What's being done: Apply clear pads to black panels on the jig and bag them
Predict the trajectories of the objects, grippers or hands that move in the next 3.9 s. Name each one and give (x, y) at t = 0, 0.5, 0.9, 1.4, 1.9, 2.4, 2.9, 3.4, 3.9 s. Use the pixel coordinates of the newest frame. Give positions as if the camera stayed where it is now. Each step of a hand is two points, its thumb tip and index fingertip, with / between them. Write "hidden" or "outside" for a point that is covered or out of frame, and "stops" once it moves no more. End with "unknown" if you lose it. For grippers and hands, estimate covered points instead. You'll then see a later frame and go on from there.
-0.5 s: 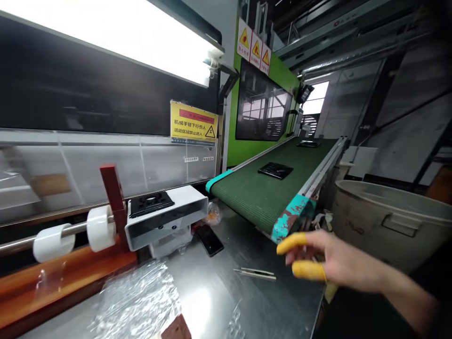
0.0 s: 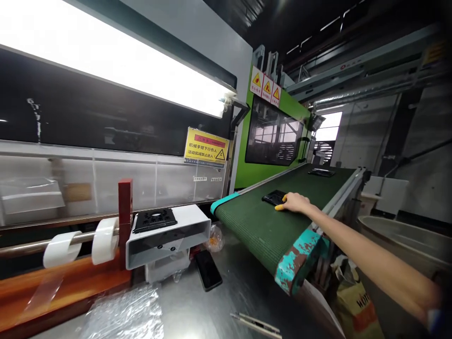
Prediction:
black plastic panel: (277, 199) hidden hidden hidden hidden hidden outside outside outside
right hand: (276, 206)/(282, 201) outside outside outside outside outside outside (244, 327)/(247, 297) (255, 329)/(254, 323)

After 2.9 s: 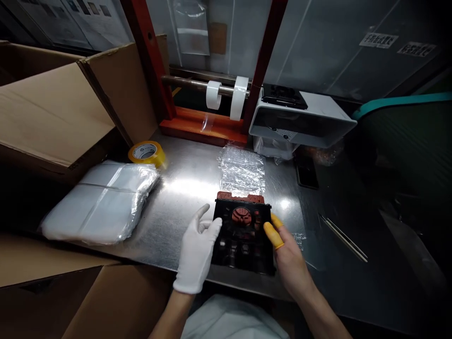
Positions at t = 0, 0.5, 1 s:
black plastic panel: (243, 235) (248, 216) (261, 217)
metal tweezers: (343, 237) (343, 237) (336, 228)
left hand: (222, 216)/(210, 205) (224, 201)/(218, 210) (252, 239)/(259, 207)
right hand: (269, 224)/(264, 210) (338, 225)/(352, 213) (340, 232)/(339, 228)

